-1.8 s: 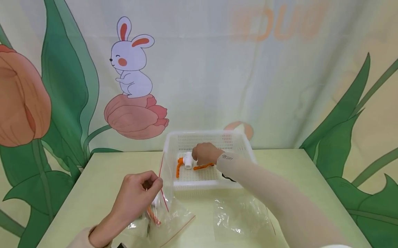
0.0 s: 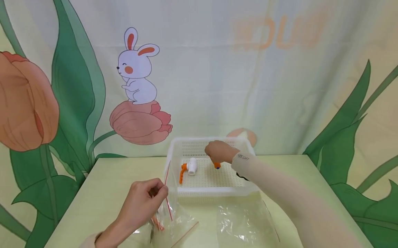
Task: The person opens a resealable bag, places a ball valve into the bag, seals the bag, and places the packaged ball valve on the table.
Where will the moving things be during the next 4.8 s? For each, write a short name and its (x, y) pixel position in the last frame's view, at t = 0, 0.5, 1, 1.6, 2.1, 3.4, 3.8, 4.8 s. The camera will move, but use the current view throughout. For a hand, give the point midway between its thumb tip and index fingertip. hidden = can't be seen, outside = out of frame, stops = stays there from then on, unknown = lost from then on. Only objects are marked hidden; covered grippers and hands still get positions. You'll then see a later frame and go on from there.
white ball valve with orange handle: (216, 161) (211, 152) (213, 140) (222, 129) (227, 130) (213, 159) (214, 163) (206, 177)
clear resealable bag with red zip line: (167, 204) (167, 203) (171, 200) (177, 192) (182, 190) (183, 185) (184, 186) (163, 185)
left hand: (164, 185) (166, 184) (171, 180) (178, 173) (184, 171) (191, 167) (193, 166) (195, 168)
right hand: (206, 154) (209, 146) (212, 135) (224, 130) (236, 134) (226, 161) (224, 164) (211, 173)

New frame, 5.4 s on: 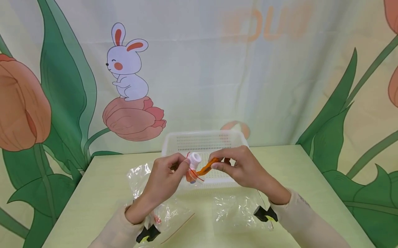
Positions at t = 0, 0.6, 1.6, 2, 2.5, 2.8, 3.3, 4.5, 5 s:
white ball valve with orange handle: (196, 169) (196, 170) (192, 180) (193, 184) (192, 193) (192, 191) (190, 189) (198, 187) (210, 190)
clear resealable bag with red zip line: (159, 180) (175, 183) (187, 182) (192, 183) (192, 186) (191, 185) (191, 184) (198, 178) (203, 179)
right hand: (205, 162) (202, 164) (193, 170) (194, 170) (192, 168) (194, 161) (201, 167) (206, 155) (209, 155)

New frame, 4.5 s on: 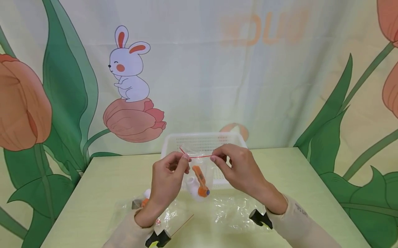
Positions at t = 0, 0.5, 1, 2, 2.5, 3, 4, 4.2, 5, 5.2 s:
white ball valve with orange handle: (198, 187) (210, 190) (210, 191) (208, 193) stops
clear resealable bag with red zip line: (199, 178) (204, 179) (205, 181) stops
left hand: (186, 156) (189, 155) (204, 153) (205, 156) stops

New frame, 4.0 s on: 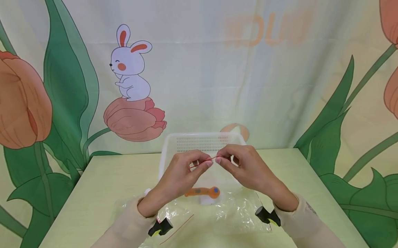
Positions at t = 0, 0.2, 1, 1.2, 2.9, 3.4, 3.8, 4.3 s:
white ball valve with orange handle: (207, 194) (210, 195) (211, 194) (209, 195) (215, 192) stops
right hand: (211, 158) (211, 158) (210, 156) (211, 157) (216, 155) stops

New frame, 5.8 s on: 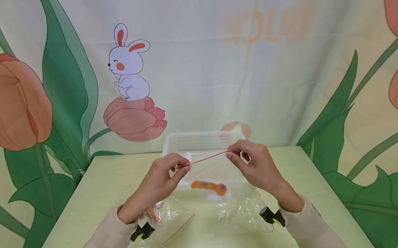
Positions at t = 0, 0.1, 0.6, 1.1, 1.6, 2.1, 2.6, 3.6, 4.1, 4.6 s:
white ball valve with orange handle: (214, 190) (214, 190) (215, 190) (216, 189) (217, 189) (208, 190) (196, 192) (173, 196) (167, 198) hidden
clear resealable bag with red zip line: (210, 179) (209, 179) (210, 179) (210, 179) (210, 179) (205, 178) (199, 180) (184, 188) (178, 189) hidden
left hand: (186, 164) (186, 164) (185, 164) (182, 166) (181, 166) (178, 162) (175, 159) (167, 163) (164, 166) unknown

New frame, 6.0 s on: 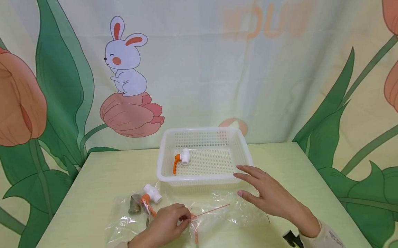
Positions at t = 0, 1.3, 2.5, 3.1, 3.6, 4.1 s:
white ball valve with orange handle: (192, 229) (182, 213) stops
left hand: (187, 210) (197, 215) (232, 191) (244, 193) (253, 193) (250, 198)
right hand: (228, 177) (232, 174) (249, 183) (256, 184) (258, 183) unknown

